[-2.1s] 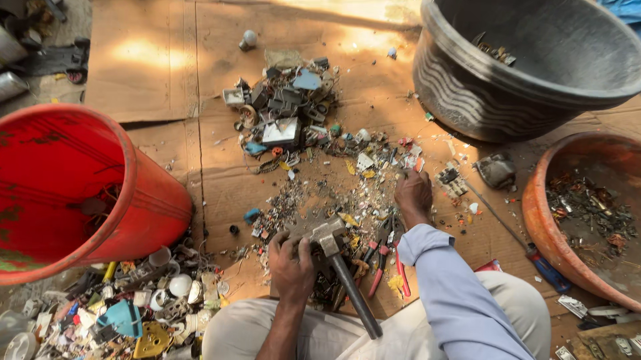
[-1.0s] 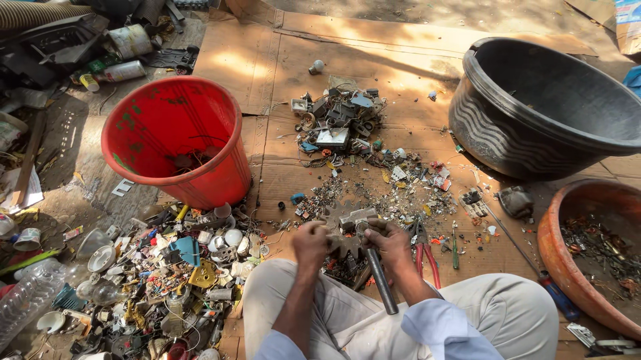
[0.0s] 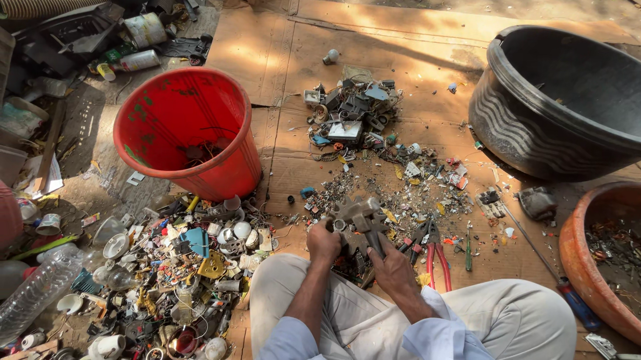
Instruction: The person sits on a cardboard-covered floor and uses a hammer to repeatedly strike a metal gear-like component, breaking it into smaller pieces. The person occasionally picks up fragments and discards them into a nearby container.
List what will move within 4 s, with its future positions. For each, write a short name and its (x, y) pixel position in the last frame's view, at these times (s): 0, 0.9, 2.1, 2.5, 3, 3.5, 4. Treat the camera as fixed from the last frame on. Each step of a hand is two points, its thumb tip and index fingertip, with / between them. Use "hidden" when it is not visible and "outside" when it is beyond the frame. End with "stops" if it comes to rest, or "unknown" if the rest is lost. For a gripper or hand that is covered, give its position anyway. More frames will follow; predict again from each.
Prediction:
steel hammer with dark handle: (373, 240) (362, 243) (377, 253) stops
small round metal and plastic component: (338, 226) (327, 228) (352, 237) (352, 236) (351, 239) (331, 229) (332, 234)
left hand: (335, 232)/(333, 218) (333, 231)/(329, 223) (349, 243)/(351, 237) (353, 243)/(351, 236) (349, 241)/(349, 236) (329, 229)/(328, 223) (335, 241)/(332, 227)
right hand: (369, 249)/(376, 232) (360, 252)/(365, 231) (360, 238)/(358, 235) (358, 243)/(357, 238) (357, 244)/(355, 237) (376, 237)/(378, 229) (369, 249)/(373, 239)

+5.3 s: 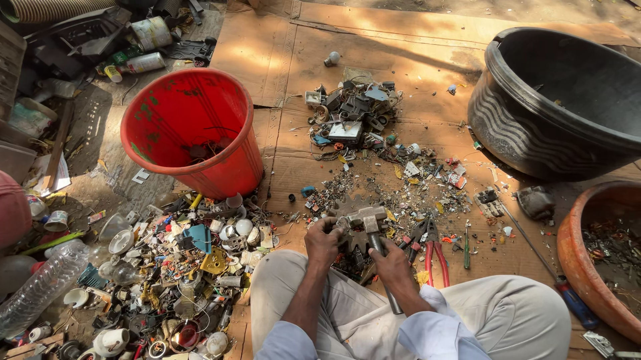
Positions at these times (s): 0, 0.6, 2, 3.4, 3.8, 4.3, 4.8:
small round metal and plastic component: (340, 225) (358, 238) (356, 232) hidden hidden hidden hidden
left hand: (341, 229)/(337, 220) (356, 239)/(356, 234) (347, 229)/(353, 225) (326, 217)/(332, 222) (334, 220)/(338, 226) (353, 209)/(354, 213) (322, 215)/(326, 218)
right hand: (372, 250)/(376, 241) (369, 241)/(367, 240) (376, 239)/(375, 236) (429, 198)/(386, 205) (355, 247)/(346, 237) (233, 315)/(223, 301) (433, 236)/(434, 223)

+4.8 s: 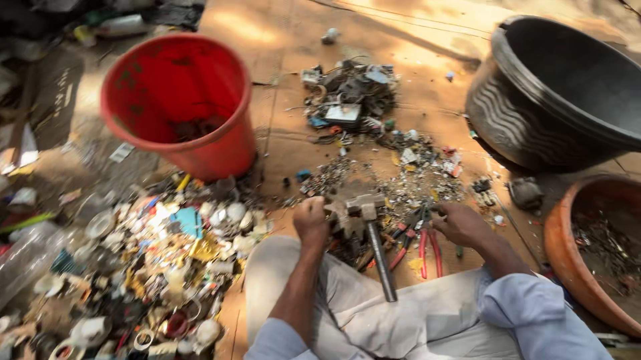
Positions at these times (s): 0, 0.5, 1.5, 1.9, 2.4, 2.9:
white plastic switch piece: (408, 156) (408, 156) (329, 193) (369, 222) (604, 317) (619, 346)
left hand: (320, 199)/(322, 202) (326, 183)/(322, 183) (329, 201)/(330, 195) (343, 224)/(344, 212) (337, 222)/(336, 217) (353, 236)/(351, 227)
right hand: (432, 222)/(432, 209) (410, 162)/(414, 156) (374, 213)/(377, 205) (378, 236)/(376, 223) (599, 322)/(618, 313) (543, 274)/(549, 261)

